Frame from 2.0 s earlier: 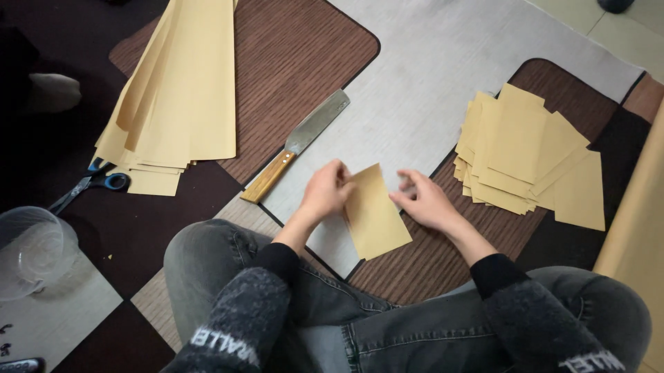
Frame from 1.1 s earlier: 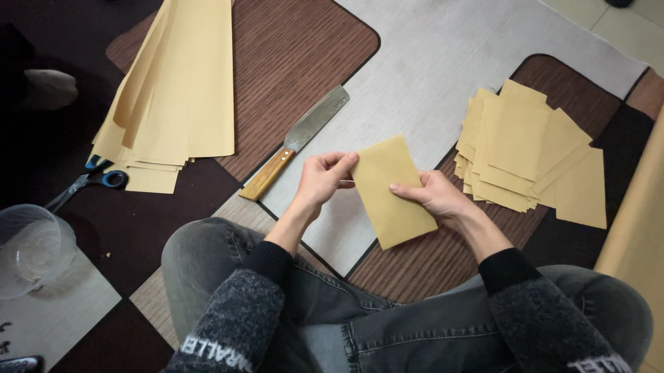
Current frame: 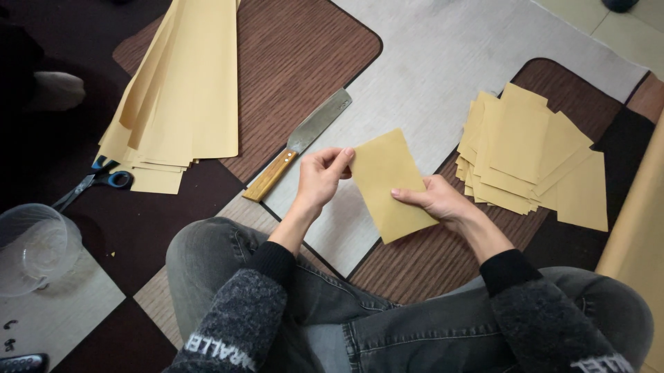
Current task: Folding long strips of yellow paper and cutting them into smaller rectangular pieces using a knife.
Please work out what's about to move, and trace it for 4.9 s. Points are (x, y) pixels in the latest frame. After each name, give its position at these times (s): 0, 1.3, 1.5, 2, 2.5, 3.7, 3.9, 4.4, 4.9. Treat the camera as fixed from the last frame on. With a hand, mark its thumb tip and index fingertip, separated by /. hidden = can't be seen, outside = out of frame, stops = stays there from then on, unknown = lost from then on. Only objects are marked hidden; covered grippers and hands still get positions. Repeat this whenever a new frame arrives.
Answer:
knife with wooden handle: (299, 141) (301, 140) (312, 126) (324, 134) (330, 142) (365, 156) (366, 157) (361, 154) (343, 153)
small folded yellow paper: (392, 186) (452, 166) (452, 164) (468, 154) (468, 153) (430, 172) (423, 176) (429, 175) (441, 170)
left hand: (352, 150)/(353, 152) (294, 164)/(283, 139) (308, 152)/(289, 126) (311, 163)/(297, 141) (312, 168)/(303, 145) (346, 178)/(340, 158) (350, 177)/(342, 157) (344, 177)/(336, 156) (328, 175)/(321, 153)
right hand: (394, 195)/(399, 198) (456, 175)/(459, 178) (458, 172)/(459, 174) (476, 162)/(469, 163) (478, 161)/(470, 162) (434, 181)/(439, 184) (427, 185)/(433, 188) (429, 184)/(438, 186) (444, 178)/(448, 180)

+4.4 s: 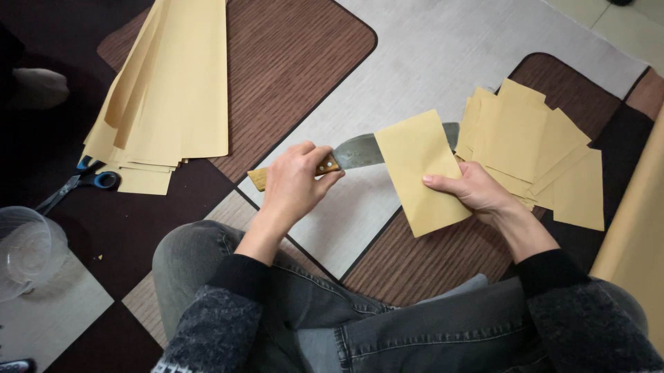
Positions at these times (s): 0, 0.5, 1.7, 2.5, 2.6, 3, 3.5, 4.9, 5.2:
knife with wooden handle: (355, 152) (336, 151) (360, 157) (352, 157) (361, 163) (347, 155) (359, 166) (345, 154) (353, 161)
small folded yellow paper: (424, 173) (436, 167) (424, 175) (426, 173) (420, 181) (424, 178) (416, 186) (421, 184) (415, 191)
left hand: (337, 176)/(330, 154) (321, 174)/(314, 152) (343, 180)/(337, 158) (336, 180)/(330, 159) (345, 185)/(340, 163) (332, 178)/(325, 156) (345, 186)/(340, 164) (329, 177)/(323, 153) (339, 184)/(333, 161)
right hand: (425, 182)/(433, 184) (440, 176)/(444, 178) (426, 182)/(432, 185) (430, 181)/(435, 183) (421, 187)/(429, 189) (428, 186)/(434, 188) (420, 194)/(425, 195) (427, 192)/(435, 194) (422, 198)/(430, 200)

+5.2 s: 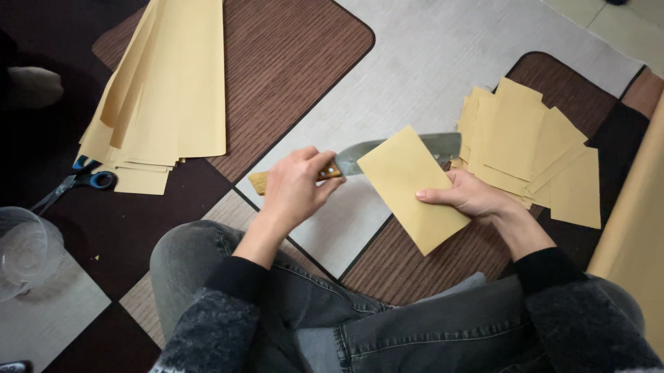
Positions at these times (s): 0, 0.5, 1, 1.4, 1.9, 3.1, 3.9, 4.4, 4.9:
knife with wooden handle: (353, 160) (353, 159) (337, 141) (289, 130) (283, 145) stops
small folded yellow paper: (414, 190) (412, 196) (416, 197) (434, 164) (445, 160) (408, 142) (538, 151) (533, 147) (533, 147)
left hand: (338, 183)/(332, 159) (339, 182)/(334, 159) (322, 167)/(313, 146) (282, 158)/(271, 142) (285, 169)/(266, 152) (367, 166)/(362, 167) (359, 164)/(358, 166) (260, 148)/(257, 121) (216, 163)/(216, 150)
right hand: (421, 197)/(429, 198) (420, 204)/(428, 205) (422, 206)/(428, 206) (430, 173)/(433, 178) (434, 161)/(432, 169) (423, 175)/(422, 173) (553, 167)/(569, 169) (429, 146)/(434, 127) (403, 168)/(404, 150)

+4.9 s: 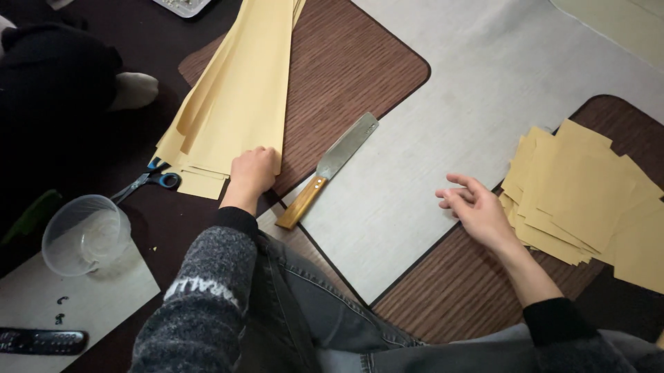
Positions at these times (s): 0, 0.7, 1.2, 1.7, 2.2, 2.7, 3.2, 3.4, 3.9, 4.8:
long yellow paper strip: (261, 83) (263, 72) (269, 72) (300, 75) (354, 127) (389, 168) (434, 176) (405, 167) (358, 181) (383, 191)
left hand: (266, 171)/(267, 159) (263, 166)/(267, 157) (269, 163)/(269, 164) (345, 168)/(348, 161) (415, 209)/(421, 197) (402, 179)/(424, 198) (312, 133)/(319, 125) (259, 110)/(250, 109) (346, 115)/(349, 79) (418, 223)/(429, 200)
right hand: (447, 195)/(449, 178) (437, 200)/(434, 187) (437, 204)/(433, 192) (417, 197)/(410, 184) (462, 184)/(455, 187) (557, 214)/(549, 224) (625, 231)/(631, 251) (592, 220)/(584, 235) (477, 192)/(476, 197) (472, 205)/(475, 210)

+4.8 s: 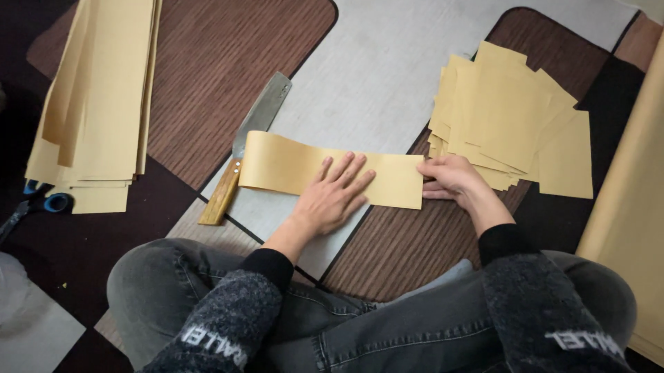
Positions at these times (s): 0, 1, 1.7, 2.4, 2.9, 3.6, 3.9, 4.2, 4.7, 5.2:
long yellow paper strip: (324, 172) (325, 173) (324, 173) (368, 175) (393, 171) (400, 171) (403, 174) (404, 174) (414, 173) (416, 176)
left hand: (365, 200)/(373, 172) (366, 197)/(375, 172) (366, 198)/(374, 172) (366, 194)/(371, 164) (363, 192)/(366, 160) (338, 191)/(337, 157) (318, 189)/(318, 159) (316, 186)/(316, 160) (329, 186)/(328, 158) (326, 188)/(330, 161)
right hand: (419, 165)/(424, 168) (421, 169)/(425, 167) (419, 169)/(424, 168) (448, 163)/(451, 158) (481, 158)/(490, 153) (489, 162)/(489, 161) (490, 164)/(492, 163) (493, 165)/(493, 164) (516, 173)/(517, 168) (351, 174)/(341, 156)

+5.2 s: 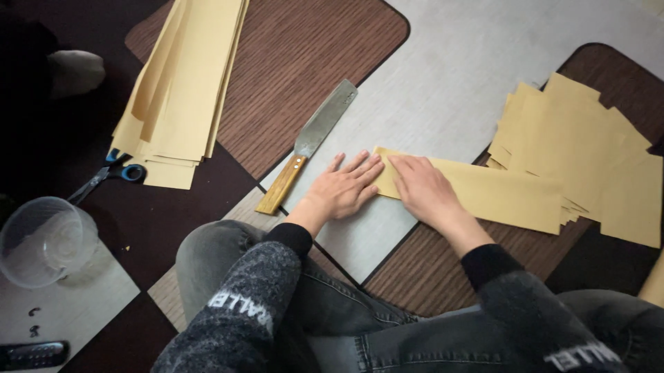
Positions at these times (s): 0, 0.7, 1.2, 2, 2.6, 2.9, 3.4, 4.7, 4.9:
long yellow paper strip: (467, 191) (468, 192) (466, 189) (468, 189) (468, 189) (468, 190) (468, 189) (453, 224) (447, 230)
left hand: (373, 188)/(380, 163) (376, 208)/(382, 178) (375, 211)/(380, 176) (361, 184)/(370, 171) (371, 191)/(375, 181) (366, 209)/(369, 199) (367, 217)/(370, 208) (381, 181)/(368, 151) (385, 175)/(386, 179)
right hand: (399, 179)/(391, 159) (393, 177)/(390, 166) (388, 179)/(375, 159) (395, 163)/(377, 149) (384, 179)/(379, 147) (394, 172)/(379, 148) (397, 165)/(379, 147) (427, 205)/(433, 198) (423, 212)/(427, 207)

